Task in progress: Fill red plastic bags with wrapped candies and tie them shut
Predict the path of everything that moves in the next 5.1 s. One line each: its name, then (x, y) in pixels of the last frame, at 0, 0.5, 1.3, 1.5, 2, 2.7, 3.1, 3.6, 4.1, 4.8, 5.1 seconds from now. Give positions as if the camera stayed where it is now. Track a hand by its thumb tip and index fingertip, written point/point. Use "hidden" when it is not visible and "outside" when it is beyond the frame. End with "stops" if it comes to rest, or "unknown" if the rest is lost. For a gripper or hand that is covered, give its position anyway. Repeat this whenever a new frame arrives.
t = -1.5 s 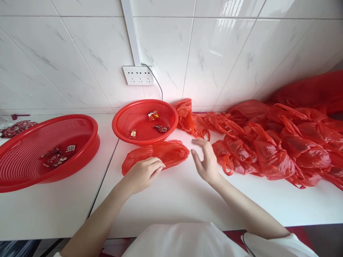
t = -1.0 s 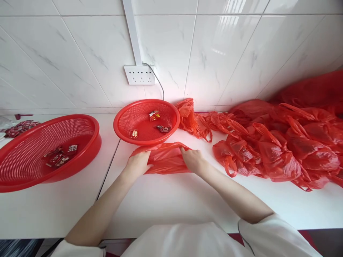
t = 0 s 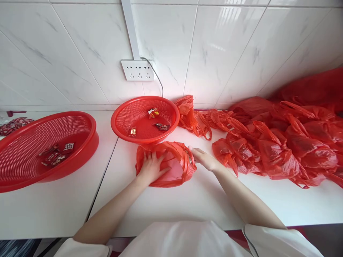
red plastic colander basket: (145, 119) (145, 119) (145, 119) (145, 119) (144, 120) (151, 111) (154, 106) (151, 105) (147, 105) (145, 105) (167, 107)
small dark wrapped candy: (159, 126) (159, 126) (159, 126) (159, 126) (159, 126) (159, 126) (159, 126) (159, 126) (170, 147) (168, 149) (168, 149)
red candy packet with bride and groom picture: (153, 112) (153, 112) (153, 112) (153, 112) (153, 112) (153, 112) (153, 112) (153, 112) (153, 112) (153, 112) (167, 126)
left hand: (169, 167)/(165, 151) (162, 165)/(167, 153) (161, 163)/(159, 150) (142, 145)/(144, 150) (138, 141)/(143, 140) (150, 150)/(153, 147) (153, 152)/(156, 144) (153, 151)/(157, 146) (149, 149)/(151, 142) (150, 149)/(151, 142) (155, 155)/(158, 153)
right hand: (190, 145)/(181, 154) (200, 137)/(201, 137) (185, 170)/(177, 146) (183, 153)/(179, 144) (171, 140)/(168, 140) (178, 142)/(174, 138) (161, 150)/(159, 137) (162, 153)/(160, 140) (168, 142)/(164, 143) (175, 133)/(173, 133) (173, 134)/(174, 120)

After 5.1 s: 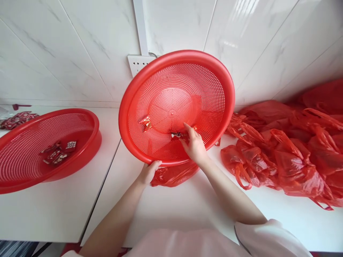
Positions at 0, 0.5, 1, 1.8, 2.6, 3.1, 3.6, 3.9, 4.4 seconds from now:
red plastic colander basket: (176, 109) (166, 106) (157, 106) (164, 107) (166, 108) (168, 109) (154, 105) (148, 104) (148, 104)
red candy packet with bride and groom picture: (180, 135) (169, 151) (175, 146) (181, 137) (177, 142) (178, 137) (181, 134) (182, 138) (188, 140)
left hand: (161, 160)/(163, 158) (161, 159)/(163, 150) (156, 155)/(159, 146) (158, 156)/(162, 146) (159, 157)/(163, 149) (159, 158)/(163, 148) (154, 154)/(157, 143) (151, 153)/(154, 143) (151, 152)/(154, 144)
right hand: (181, 139)/(183, 124) (172, 160)/(162, 148) (172, 151)/(169, 148) (178, 142)/(180, 137) (183, 136)/(184, 141) (180, 142)/(177, 140) (183, 136)/(180, 137) (180, 144)/(181, 138) (178, 149)/(178, 145)

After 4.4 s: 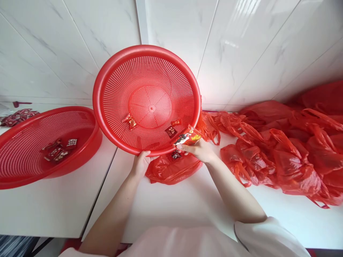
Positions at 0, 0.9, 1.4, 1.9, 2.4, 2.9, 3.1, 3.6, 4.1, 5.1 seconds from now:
red plastic colander basket: (148, 103) (174, 107) (201, 116) (161, 103) (142, 101) (177, 108) (175, 109) (141, 103) (176, 107) (149, 106)
red candy packet with bride and groom picture: (188, 137) (169, 169) stops
red and gold wrapped candy: (130, 121) (130, 121) (168, 146) (172, 144) (183, 161) (183, 161) (183, 161) (183, 161) hidden hidden
small orange-red wrapped candy: (175, 123) (175, 123) (175, 123) (175, 123) (175, 123) (188, 133) (184, 140) (177, 145) (180, 152) (186, 163)
dark red square wrapped candy: (171, 131) (171, 131) (171, 131) (171, 131) (171, 131) (171, 131) (171, 131) (171, 131) (176, 143) (175, 160)
left hand: (151, 150)/(154, 142) (167, 161)/(170, 150) (175, 169)/(180, 163) (160, 155)/(164, 146) (151, 150)/(151, 141) (165, 160)/(167, 158) (165, 159)/(168, 154) (152, 150)/(152, 144) (165, 159)/(167, 152) (144, 147)/(151, 144)
right hand: (178, 147)/(178, 143) (170, 150)/(169, 133) (168, 152)/(166, 141) (173, 146)/(168, 143) (186, 145)/(184, 143) (189, 140)/(181, 135) (185, 142)/(176, 134) (180, 146)/(175, 143) (176, 146)/(172, 141) (184, 140)/(182, 132)

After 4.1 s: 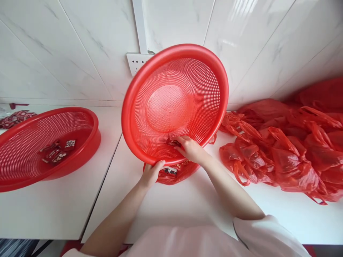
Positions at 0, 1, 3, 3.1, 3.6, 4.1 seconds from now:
red plastic colander basket: (174, 106) (147, 106) (30, 166) (20, 166) (9, 167) (9, 167)
red plastic colander basket: (47, 148) (47, 148) (145, 123) (145, 123) (146, 120) (146, 120)
small orange-red wrapped candy: (179, 151) (185, 162) stops
dark red square wrapped candy: (175, 143) (174, 160) stops
left hand: (164, 159)/(166, 152) (143, 147)/(150, 144) (143, 149)/(127, 137) (143, 149)/(126, 138) (136, 159)/(138, 162) (152, 175)/(151, 179)
right hand: (176, 146)/(171, 141) (183, 140)/(181, 132) (78, 174)/(84, 157) (72, 177)/(77, 149) (138, 175)/(130, 176) (194, 142)/(193, 140)

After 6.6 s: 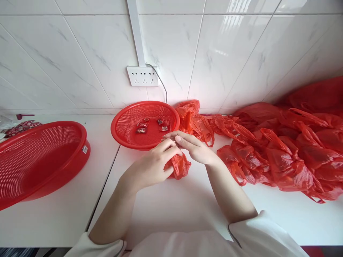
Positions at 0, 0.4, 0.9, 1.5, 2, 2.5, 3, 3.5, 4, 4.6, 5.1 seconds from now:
red plastic bag: (178, 165) (181, 171) (186, 163) (192, 158) (183, 166) (185, 170) outside (338, 120) stops
red plastic bag: hidden hidden hidden hidden hidden (230, 124) (230, 124) (230, 124) (221, 123) (246, 81) (188, 158)
left hand: (172, 164)/(181, 159) (176, 157)/(183, 158) (162, 158)/(163, 160) (143, 154)/(138, 160) (152, 152)/(151, 147) (150, 149)/(151, 146) (145, 143)/(145, 139) (148, 143)/(148, 141) (151, 146)/(152, 144) (165, 146)/(165, 141) (176, 138)/(180, 134)
right hand: (178, 138)/(166, 138) (180, 147)/(176, 145) (197, 131)/(198, 131) (245, 118)/(233, 122) (198, 139)/(197, 128) (200, 166)/(187, 160) outside (339, 117)/outside (220, 126)/(222, 127) (252, 89)/(270, 66) (223, 140)/(205, 118)

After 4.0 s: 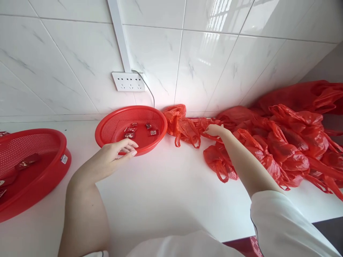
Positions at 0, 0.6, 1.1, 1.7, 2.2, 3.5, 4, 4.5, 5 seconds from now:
red plastic colander basket: (131, 130) (131, 130) (131, 130) (131, 130) (131, 130) (131, 130) (131, 130) (132, 133) (131, 120)
red plastic bag: (204, 126) (199, 94) (153, 160) (164, 162) (177, 186) (163, 195) (158, 185) stops
left hand: (137, 152)/(138, 150) (150, 151)/(151, 146) (161, 142)/(165, 138) (152, 143)/(156, 141) (178, 170)/(181, 178) (151, 209)/(164, 189) (145, 198)/(153, 170) (132, 151)/(138, 150) (140, 162)/(148, 157)
right hand: (205, 129)/(207, 130) (222, 97)/(233, 79) (197, 142)/(184, 123) (177, 150)/(175, 147) (173, 156)/(170, 156) (172, 176)/(167, 173) (183, 188)/(168, 164) (168, 173)/(159, 160) (174, 156)/(167, 151)

